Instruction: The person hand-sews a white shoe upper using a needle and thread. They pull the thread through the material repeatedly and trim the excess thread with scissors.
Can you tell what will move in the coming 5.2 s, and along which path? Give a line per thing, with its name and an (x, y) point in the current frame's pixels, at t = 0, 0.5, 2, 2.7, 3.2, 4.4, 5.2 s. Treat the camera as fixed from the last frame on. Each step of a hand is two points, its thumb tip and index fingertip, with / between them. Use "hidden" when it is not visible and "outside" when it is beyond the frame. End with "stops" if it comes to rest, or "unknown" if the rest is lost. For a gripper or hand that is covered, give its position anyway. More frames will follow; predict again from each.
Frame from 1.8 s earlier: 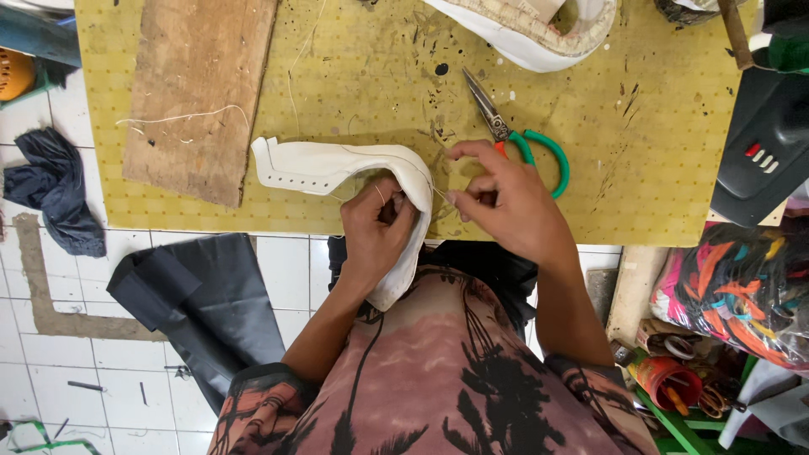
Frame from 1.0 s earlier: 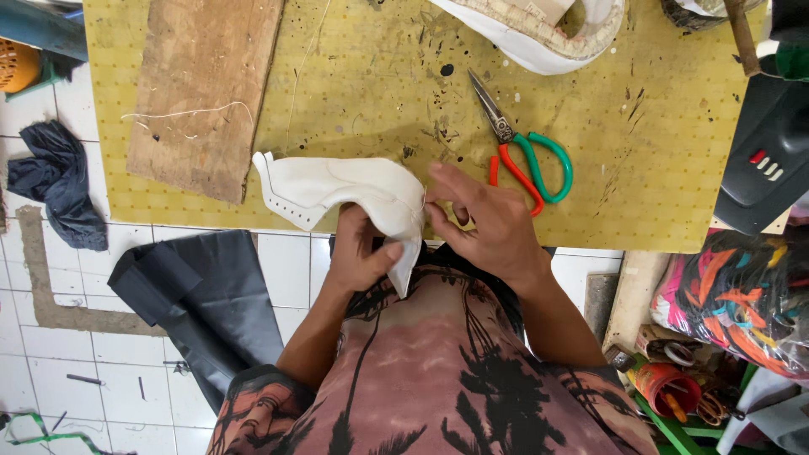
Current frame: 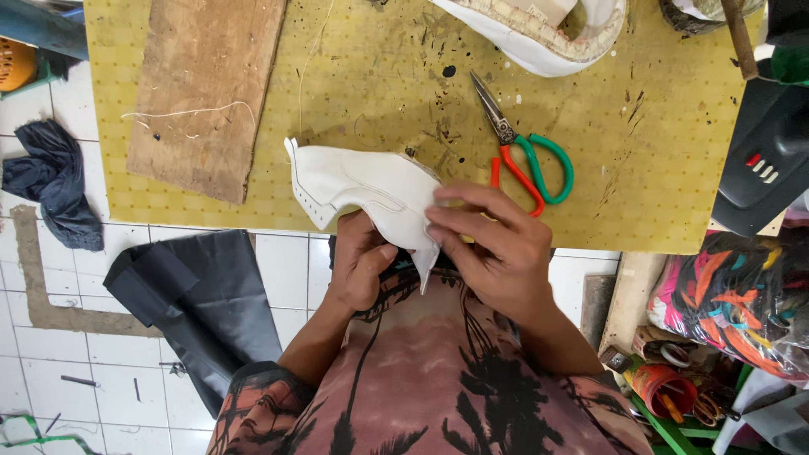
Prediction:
white leather shoe upper: (386, 192) (394, 189) (396, 192) (395, 196) (398, 191) (404, 176) (398, 172)
sewing awl needle with a brown handle: hidden (463, 207) hidden (462, 237) (463, 240) hidden hidden
white sewing thread: (474, 201) (443, 207) hidden (433, 230) (436, 230) (399, 201) (385, 200)
left hand: (395, 243)/(410, 239) (407, 235)/(415, 222) (415, 219)/(416, 212) (413, 222)/(414, 221) (420, 224)/(420, 211) (388, 201)/(397, 210) (423, 203)/(423, 202)
right hand: (433, 220)/(425, 212) (446, 188)/(445, 209) (475, 231)/(455, 196) (456, 238)/(438, 220) (459, 236)/(441, 224) (455, 204)/(456, 211) (444, 196)/(448, 212)

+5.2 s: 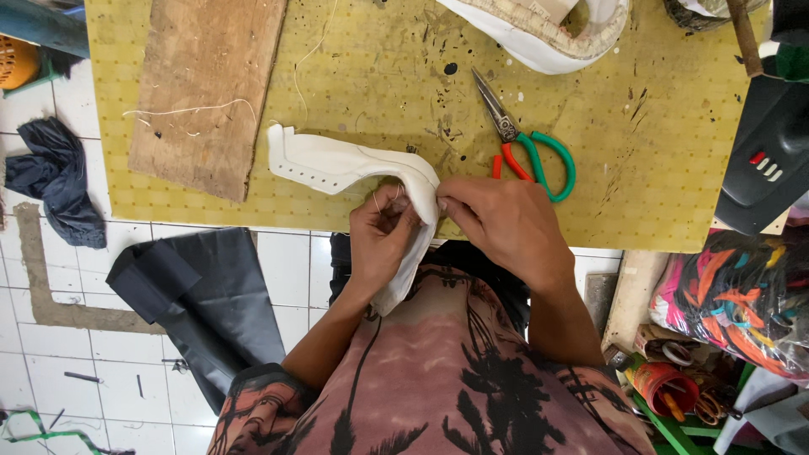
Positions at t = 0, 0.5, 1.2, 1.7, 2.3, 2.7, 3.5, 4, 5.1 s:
white sewing thread: (386, 197) (444, 192) (443, 178) (449, 182) (427, 168) (441, 210) (449, 197) (446, 182) (455, 207)
left hand: (424, 200)/(424, 200) (432, 208)/(406, 219) (443, 216)/(418, 210) (436, 210)/(414, 219) (431, 218)/(408, 226) (423, 212)/(382, 208) (441, 214)/(421, 212) (438, 220)/(420, 204) (433, 212)/(425, 204)
right hand: (445, 193)/(449, 210) (465, 191)/(456, 203) (463, 193)/(457, 197) (467, 206)/(454, 202) (460, 198)/(442, 195) (448, 233)/(441, 224) (460, 201)/(447, 195) (448, 196)/(447, 201) (471, 205)/(470, 197)

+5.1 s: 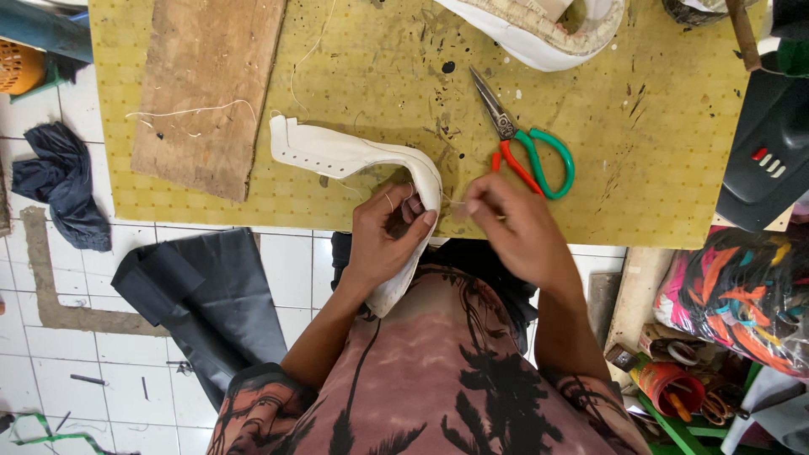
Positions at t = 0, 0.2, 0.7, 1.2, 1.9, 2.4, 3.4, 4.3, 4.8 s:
white leather shoe upper: (407, 161) (406, 160) (399, 179) (399, 192) (383, 174) (370, 199) (400, 186) (419, 207) (370, 200)
scissors with red and green handles: (509, 133) (509, 133) (509, 133) (509, 133) (509, 133) (509, 133) (475, 247) (468, 236) (472, 260)
sewing awl needle with a brown handle: hidden hidden (467, 221) (470, 239) (456, 208) hidden hidden hidden hidden
white sewing thread: (453, 205) (451, 201) (440, 222) (435, 237) (425, 212) (288, 170) (281, 172) (284, 177) (279, 168)
left hand: (431, 209)/(423, 201) (434, 212)/(423, 203) (429, 220)/(422, 227) (418, 233)/(414, 220) (409, 212)/(406, 197) (409, 208)/(398, 191) (413, 188)/(404, 160) (410, 186)/(411, 181) (400, 194)/(395, 183)
right hand: (468, 203)/(467, 195) (454, 204)/(447, 206) (451, 219)/(438, 214) (443, 235)/(434, 235) (432, 207)/(422, 209) (466, 180)/(468, 154) (505, 279)/(462, 265) (497, 242)/(464, 260) (494, 316)/(449, 263)

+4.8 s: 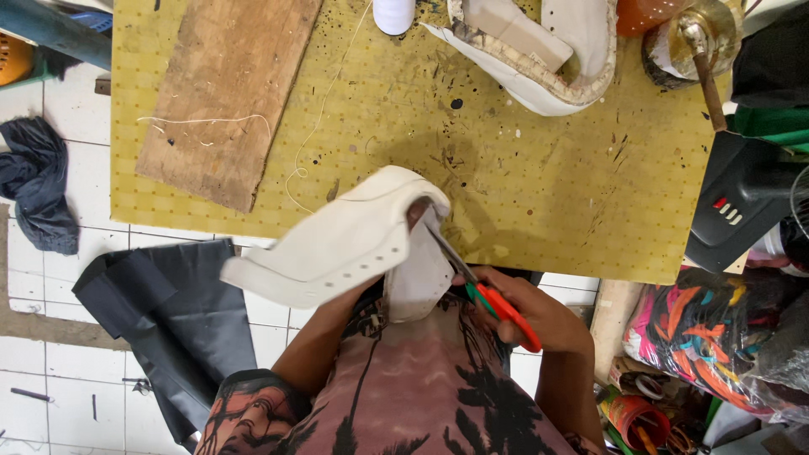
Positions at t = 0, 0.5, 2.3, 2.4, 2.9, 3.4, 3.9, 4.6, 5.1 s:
white leather shoe upper: (379, 221) (355, 226) (285, 280) (272, 285) (228, 307) (225, 309) (243, 261) (299, 224) (330, 134)
scissors with red and green handles: (477, 284) (468, 288) (424, 321) (414, 333) (377, 336) (379, 335) (424, 232) (481, 172) (511, 164)
white sewing thread: (296, 183) (297, 179) (266, 202) (258, 202) hidden hidden hidden hidden (338, 210)
left hand: (409, 217)/(405, 207) (394, 242)/(385, 226) (328, 272)/(332, 242) (297, 273)/(319, 247) (239, 292)/(269, 262) (241, 318)/(280, 272) (268, 306)/(290, 236) (341, 263)/(352, 248) (405, 225)/(396, 191)
right hand: (498, 339)/(452, 287) (449, 321)/(467, 270) (421, 342)/(409, 288) (415, 370)/(392, 299) (393, 335)/(361, 310) (380, 371)/(362, 310) (425, 260)/(429, 224) (481, 201)/(494, 164) (516, 193)/(537, 152)

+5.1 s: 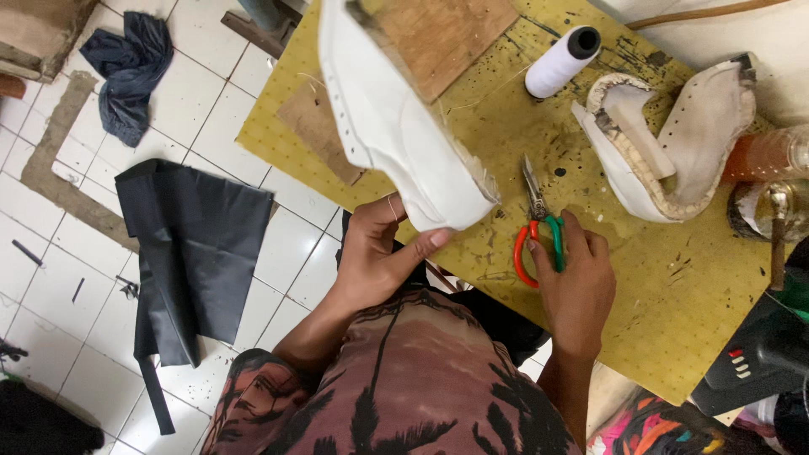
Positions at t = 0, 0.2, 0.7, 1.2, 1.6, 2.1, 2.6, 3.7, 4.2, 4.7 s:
white leather shoe upper: (411, 142) (458, 142) (458, 157) (411, 156) (383, 157) (392, 153) (449, 171) (438, 189) (445, 191) (445, 185)
scissors with red and green handles: (538, 217) (503, 198) stops
sewing awl needle with a brown handle: hidden hidden hidden (488, 247) (478, 244) (502, 247) (551, 259) (519, 251) (524, 248) (522, 237)
white sewing thread: (393, 207) (390, 181) (367, 205) (370, 214) (368, 216) (412, 236) (415, 217) (361, 198) stops
left hand: (447, 239)/(449, 207) (466, 218)/(470, 199) (462, 205)/(468, 186) (457, 243)/(457, 219) (449, 248)/(443, 224) (480, 247)/(457, 258) (521, 251)/(511, 256) (464, 241)/(461, 244) (466, 249)/(461, 251) (459, 240)/(464, 240)
right hand: (534, 244)/(564, 214) (534, 261)/(554, 230) (487, 285)/(470, 260) (491, 251)/(481, 227) (483, 252)/(471, 227) (514, 257)/(500, 233) (532, 247)/(526, 247) (503, 234)/(499, 232) (510, 237)/(505, 233) (509, 220)/(499, 214)

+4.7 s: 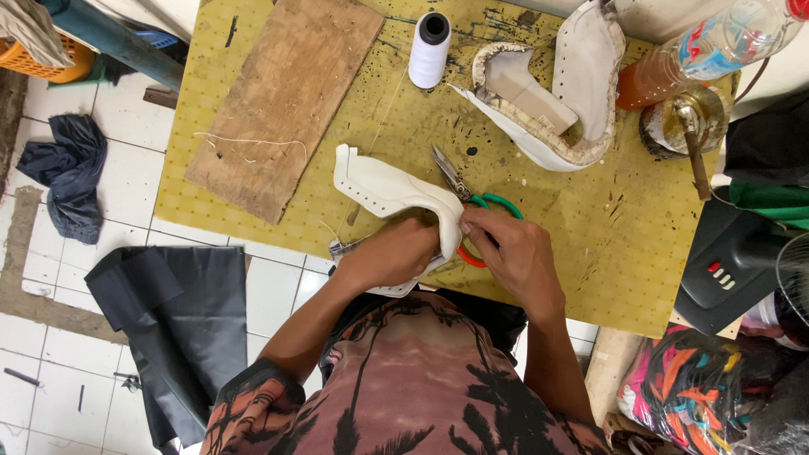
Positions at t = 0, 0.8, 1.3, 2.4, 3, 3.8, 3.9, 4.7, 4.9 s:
white leather shoe upper: (411, 197) (422, 191) (422, 182) (422, 182) (422, 182) (422, 182) (422, 182) (416, 181) (397, 186)
sewing awl needle with a brown handle: (485, 236) (501, 254) (568, 289) (645, 287) (636, 308) (579, 261) (579, 260) (494, 271) (473, 280)
white sewing thread: (329, 230) (422, 212) (487, 211) (448, 199) (408, 190) (424, 191) (415, 187) (350, 201) hidden
left hand: (429, 250)/(435, 249) (398, 213)/(414, 199) (378, 195)/(383, 197) (207, 119)/(210, 111) (274, 157)/(260, 156) (409, 200)/(416, 198) (386, 187)/(389, 184) (452, 238)/(442, 212) (441, 268)/(429, 235)
right hand: (469, 222)/(459, 218) (497, 213)/(492, 221) (598, 237)/(577, 215) (705, 235)/(702, 199) (660, 249)/(661, 231) (560, 243)/(581, 217) (565, 245)/(582, 218) (477, 259)/(466, 231) (458, 269)/(453, 248)

